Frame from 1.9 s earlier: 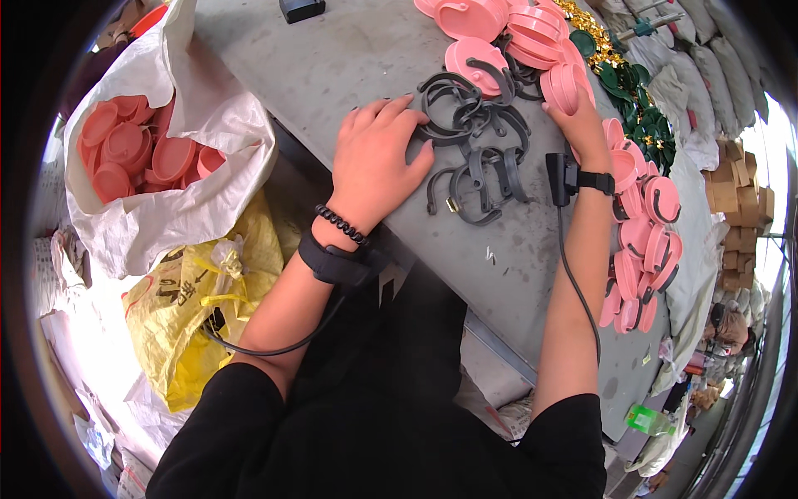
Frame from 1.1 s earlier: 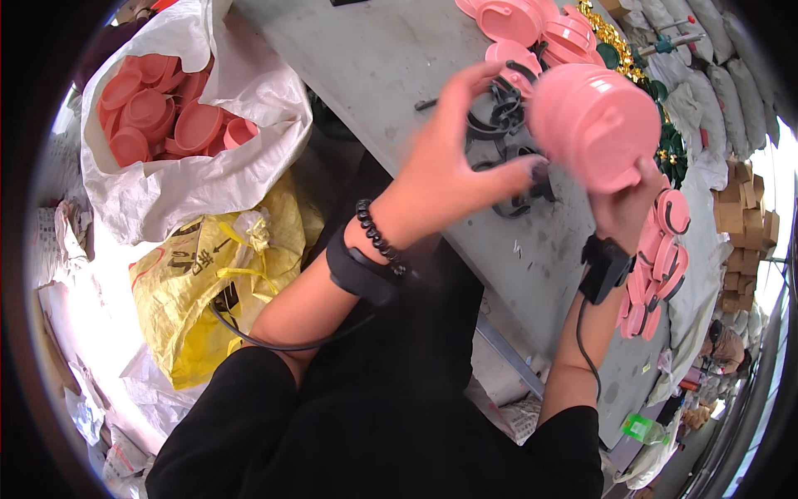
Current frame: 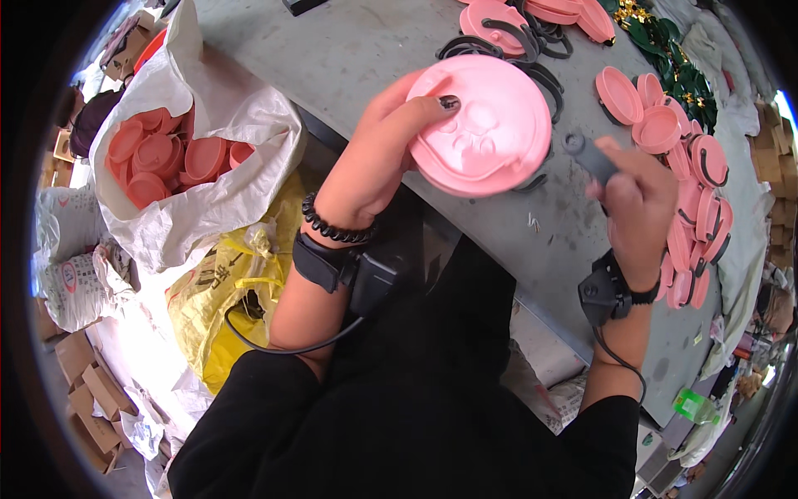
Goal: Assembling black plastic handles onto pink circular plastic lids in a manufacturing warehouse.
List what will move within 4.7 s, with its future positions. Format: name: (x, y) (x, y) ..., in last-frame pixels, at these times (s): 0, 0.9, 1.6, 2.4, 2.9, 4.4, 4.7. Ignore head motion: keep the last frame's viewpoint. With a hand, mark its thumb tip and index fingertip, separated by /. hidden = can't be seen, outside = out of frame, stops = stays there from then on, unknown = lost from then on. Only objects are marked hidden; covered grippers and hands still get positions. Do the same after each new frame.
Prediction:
pink round plastic lid: (479, 124) (503, 232) (499, 242) (503, 234) (496, 238) (524, 159) (558, 175)
pink round plastic lid: (438, 152) (475, 246) (470, 253) (466, 244) (457, 248) hidden hidden
pink round plastic lid: (431, 167) (457, 254) (451, 259) (445, 251) (433, 253) hidden hidden
black curved plastic handle: (591, 160) (540, 292) (547, 246) (543, 243) (541, 245) (573, 135) (587, 152)
left hand: (448, 103)/(462, 82) (487, 182)/(516, 177) (495, 195)/(526, 196) (500, 190)/(530, 191) (486, 190)/(519, 187) (440, 129)/(460, 93) (514, 161)/(512, 106)
right hand: (594, 183)/(597, 181) (528, 320)/(580, 295) (518, 287)/(538, 270) (511, 299)/(536, 283) (504, 289)/(534, 263) (504, 197)/(540, 120) (538, 144)/(546, 127)

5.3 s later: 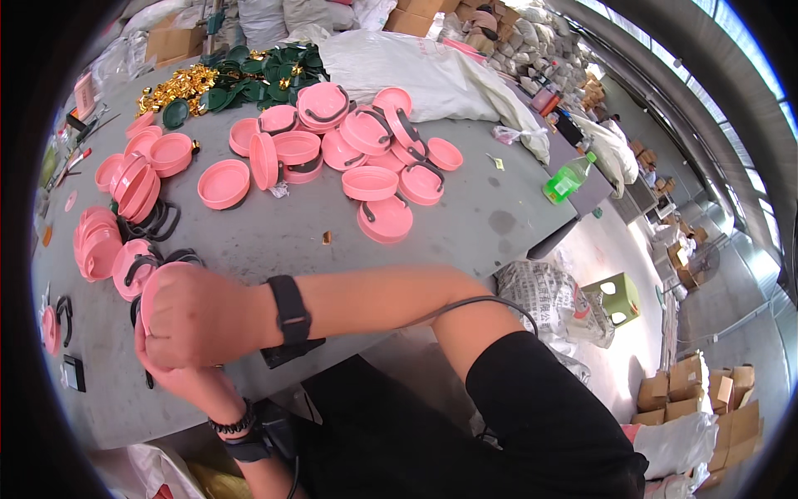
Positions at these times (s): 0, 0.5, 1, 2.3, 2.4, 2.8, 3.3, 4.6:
pink round plastic lid: (168, 299) (174, 289) (211, 324) (279, 122) (312, 219) stops
pink round plastic lid: hidden hidden (211, 338) (224, 305) (224, 305) (225, 310) (227, 308) (249, 312)
pink round plastic lid: hidden hidden (209, 349) (217, 324) (218, 326) (218, 331) (234, 328) (240, 331)
black curved plastic handle: hidden hidden (188, 337) hidden hidden (281, 251) stops
black curved plastic handle: hidden hidden hidden hidden hidden hidden (225, 245) (247, 283)
left hand: (165, 327)/(147, 316) (154, 351)/(153, 309) (169, 334)/(178, 300) (241, 322)/(194, 300) (242, 321)/(195, 302) (226, 340)/(190, 311) (216, 339)/(195, 304) (233, 327)/(217, 292)
right hand: (172, 349)/(180, 345) (163, 363)/(141, 331) (202, 364)/(158, 346) (281, 117)/(277, 100) (250, 146)/(243, 129) (222, 265)/(205, 251) (225, 256)/(216, 251) (243, 294)/(242, 268)

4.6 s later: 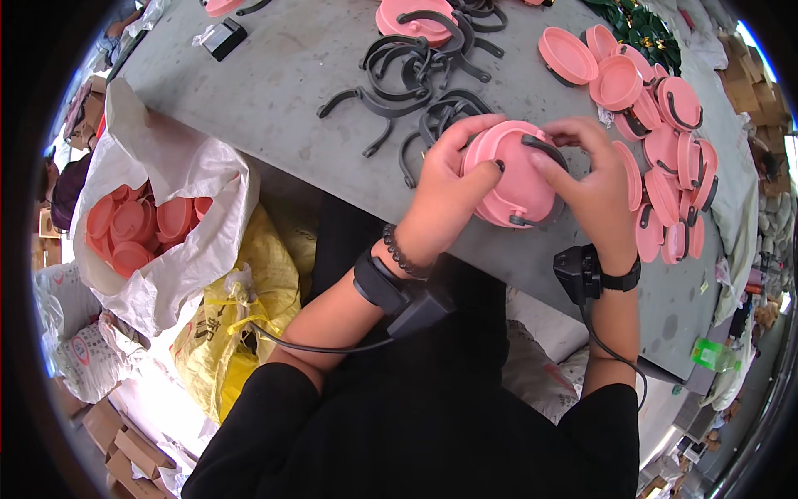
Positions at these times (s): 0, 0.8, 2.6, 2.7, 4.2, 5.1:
pink round plastic lid: (517, 173) (517, 179) (508, 185) (507, 182) (548, 161) (699, 130)
pink round plastic lid: (489, 175) (486, 180) (502, 166) (501, 163) (516, 156) (505, 164)
black curved plastic handle: (552, 156) (562, 172) (538, 189) (536, 186) (565, 144) (712, 136)
left hand: (491, 167)/(503, 123) (496, 168)/(498, 128) (506, 208)/(487, 135) (504, 205)/(488, 136) (525, 190)/(539, 165) (499, 160)/(526, 153)
right hand: (541, 159)/(559, 140) (554, 161)/(546, 135) (577, 177)/(579, 205) (574, 177)/(577, 209) (533, 156)/(574, 121) (682, 122)/(708, 107)

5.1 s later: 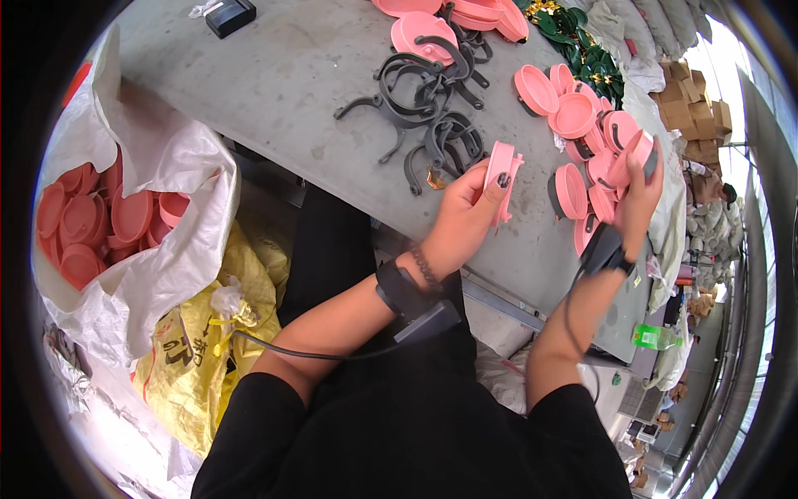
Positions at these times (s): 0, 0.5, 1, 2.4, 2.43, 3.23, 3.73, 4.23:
pink round plastic lid: (641, 157) (595, 107) (612, 135) stops
pink round plastic lid: (501, 182) (500, 182) (489, 181) (482, 193) (481, 193) (482, 169) (501, 140) (491, 137)
black curved plastic handle: (652, 162) (602, 120) (612, 139) stops
black curved plastic handle: hidden hidden hidden (527, 111) (532, 112) (561, 172) (528, 179) (543, 180)
left hand: (501, 178)/(516, 174) (497, 173)/(511, 174) (467, 155)/(492, 160) (457, 174)/(476, 163) (456, 173)/(476, 163) (456, 140)/(477, 137) (491, 132)/(488, 110) (476, 110)/(478, 114)
right hand: (632, 155)/(653, 141) (584, 108)/(598, 90) (491, 112)/(480, 85) (552, 128)/(540, 118) (557, 129)/(546, 118) (537, 203)/(539, 187) (516, 194)/(507, 186) (528, 216)/(527, 210)

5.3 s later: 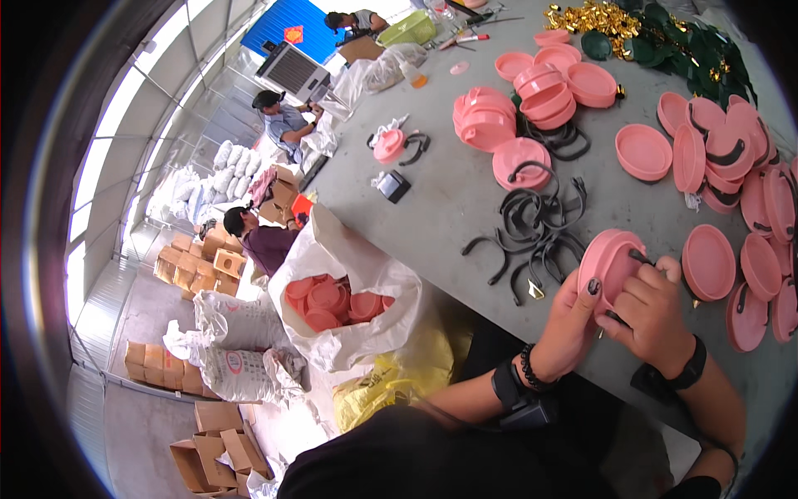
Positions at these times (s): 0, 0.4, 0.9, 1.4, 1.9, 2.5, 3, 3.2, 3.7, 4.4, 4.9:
pink round plastic lid: (614, 269) (598, 269) (600, 270) (594, 275) (578, 271) (587, 280) (581, 282) (583, 283) (584, 283) (590, 270) (591, 272)
black curved plastic handle: (638, 268) (631, 271) (626, 292) (627, 299) (648, 276) (623, 305) (617, 308) (618, 307) (616, 311) (618, 321) (613, 308)
left hand: (593, 277)/(612, 256) (572, 264)/(596, 250) (569, 266)/(592, 246) (562, 265)/(584, 250) (538, 259)/(567, 242) (548, 262)/(577, 247) (544, 260)/(574, 250) (546, 262)/(577, 251) (548, 256)/(579, 251) (560, 246)/(586, 247) (572, 267)/(595, 250)
right hand: (600, 323)/(626, 314) (619, 285)/(637, 255) (629, 269)/(626, 234) (631, 275)/(625, 241) (652, 255)/(646, 222) (631, 278)/(624, 244) (625, 286)/(620, 252) (623, 290)/(620, 254) (616, 298)/(614, 260) (593, 324)/(598, 310) (591, 318)/(607, 308)

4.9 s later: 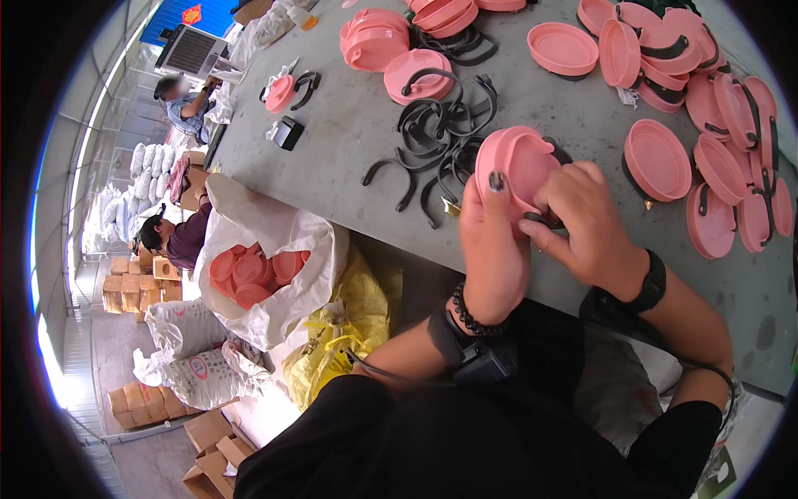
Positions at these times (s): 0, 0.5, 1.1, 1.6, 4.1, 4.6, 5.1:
pink round plastic lid: (517, 175) (524, 169) (547, 170) (566, 236) hidden hidden hidden
black curved plastic handle: (552, 215) (559, 200) (584, 221) (576, 205) hidden hidden hidden
left hand: (491, 171)/(518, 150) (505, 166)/(520, 146) (552, 181)/(559, 147) (563, 190)/(586, 187) unknown
right hand: (527, 229)/(545, 215) (537, 226)/(558, 202) (555, 231)/(592, 235) (570, 194)/(566, 159) (717, 77)/outside (466, 119)/(447, 61) (504, 118)/(496, 93)

